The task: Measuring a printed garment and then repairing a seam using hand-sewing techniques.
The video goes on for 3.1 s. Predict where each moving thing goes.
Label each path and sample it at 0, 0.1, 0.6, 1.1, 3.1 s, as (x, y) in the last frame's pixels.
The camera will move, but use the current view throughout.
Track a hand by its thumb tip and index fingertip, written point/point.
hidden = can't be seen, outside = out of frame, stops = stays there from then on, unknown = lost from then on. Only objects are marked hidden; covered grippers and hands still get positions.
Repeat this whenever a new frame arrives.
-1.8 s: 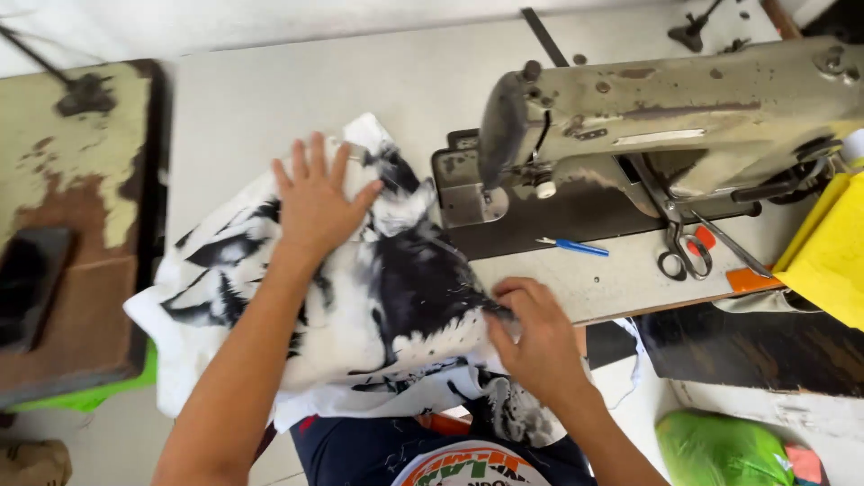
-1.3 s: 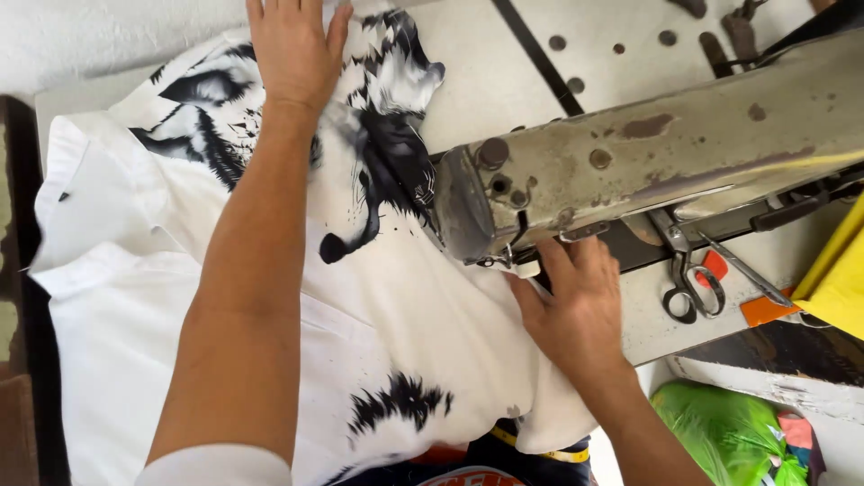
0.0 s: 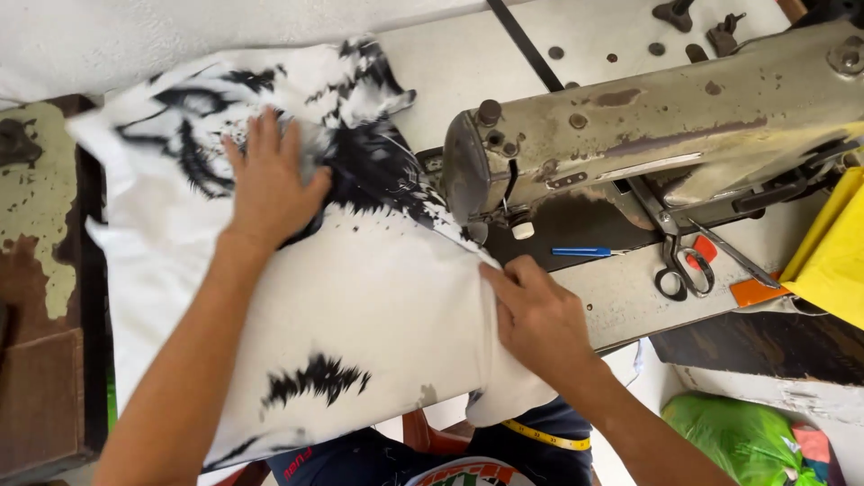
white wolf-print shirt: (317, 263) (328, 260) (348, 262) (366, 256) (349, 258)
yellow measuring tape: (547, 437) (547, 437) (547, 437) (547, 437) (392, 323)
left hand: (340, 169)/(314, 122) (402, 173)/(379, 118) (451, 120)/(438, 78) (326, 149)/(270, 106) (249, 224)/(241, 229)
right hand: (510, 286)/(483, 265) (505, 280)/(473, 263) (510, 291)/(508, 250) (594, 346)/(620, 310) (484, 447)/(467, 443)

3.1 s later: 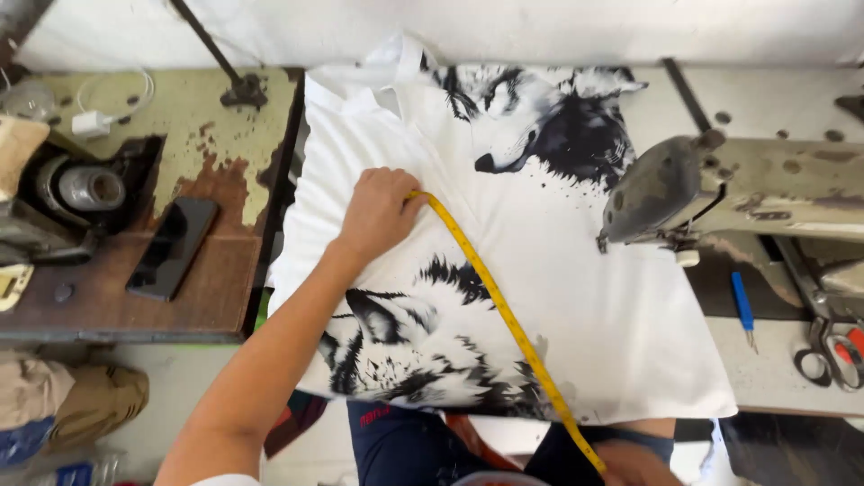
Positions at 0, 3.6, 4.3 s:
white wolf-print shirt: (493, 243) (504, 235) (454, 247)
yellow measuring tape: (506, 313) outside outside
left hand: (423, 190)/(414, 193) (443, 160)/(420, 121) (408, 187)/(378, 143)
right hand: (592, 444)/(571, 437) outside (810, 421)/(777, 403)

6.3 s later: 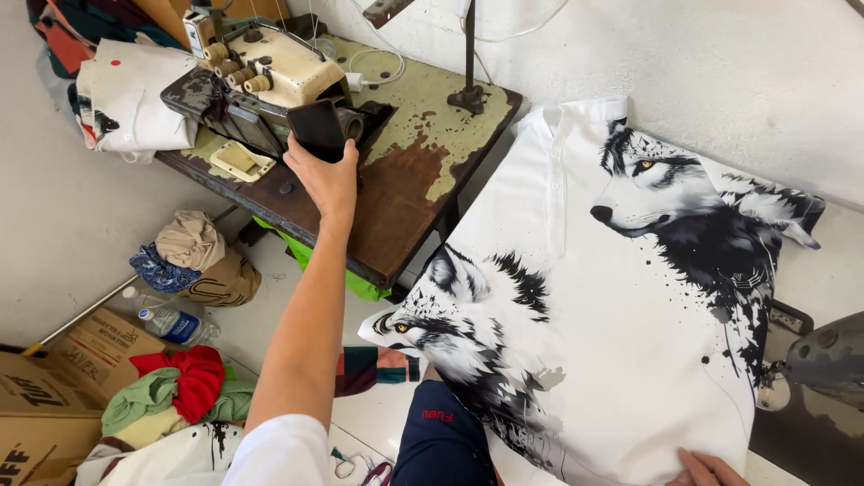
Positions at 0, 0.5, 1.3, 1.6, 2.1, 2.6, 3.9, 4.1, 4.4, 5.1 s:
white wolf-print shirt: (601, 290) (604, 296) (600, 310) (601, 327) (643, 320) (629, 313) (607, 272) (597, 261) (585, 259) (599, 262)
black smartphone: (317, 132) (346, 165) stops
blue seam ripper: outside outside outside outside outside outside outside (695, 433) (694, 382) (657, 377)
left hand: (349, 140)/(294, 134) (435, 238)/(418, 204) outside outside (702, 453)/(730, 447) (512, 229)/(517, 232) (664, 361)/(670, 375) (666, 360)/(664, 368) (659, 349)/(657, 361) (656, 351)/(663, 363)
right hand: (685, 468)/(680, 453) (688, 465)/(690, 448) outside/(702, 475) outside (712, 446)/(779, 422) outside outside (748, 480)/(708, 437) (683, 395)/(697, 365) (661, 388)/(646, 368)

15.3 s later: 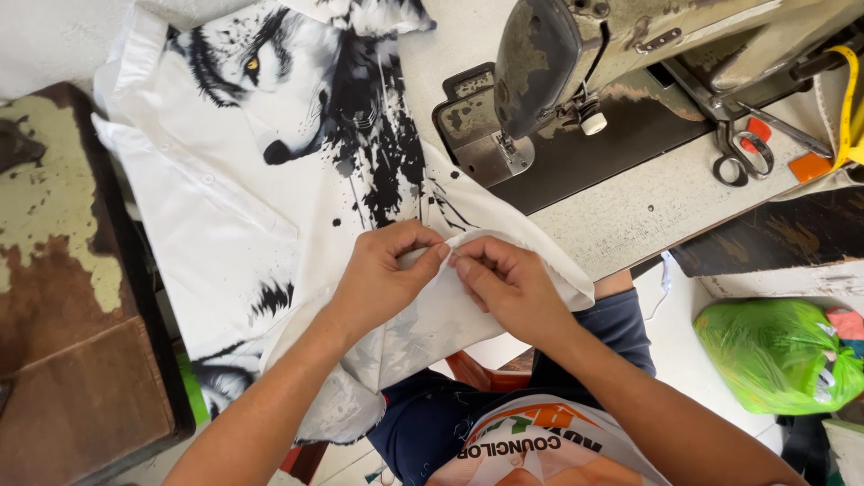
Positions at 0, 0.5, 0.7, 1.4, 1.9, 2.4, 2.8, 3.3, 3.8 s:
white wolf-print shirt: (313, 211) (350, 243) (347, 265) (338, 272) (341, 268) (349, 262) (356, 259) (353, 263) (339, 254)
blue seam ripper: (456, 257) (544, 315) (552, 330) (538, 322) (541, 322) (543, 331) (547, 322) (606, 283) (652, 184)
left hand: (443, 244)/(447, 250) (474, 347)/(480, 345) (483, 369)/(485, 365) (473, 350)/(477, 346) (482, 334)/(483, 335) (477, 342)/(485, 343) (489, 348)/(494, 341) (475, 329)/(478, 326) (458, 309)/(464, 300)
right hand: (463, 261)/(454, 268) (500, 314)/(497, 332) (503, 326)/(493, 334) (495, 319)/(491, 328) (496, 319)/(491, 331) (498, 318)/(497, 337) (504, 315)/(501, 330) (571, 284)/(556, 263) (471, 304)/(462, 297)

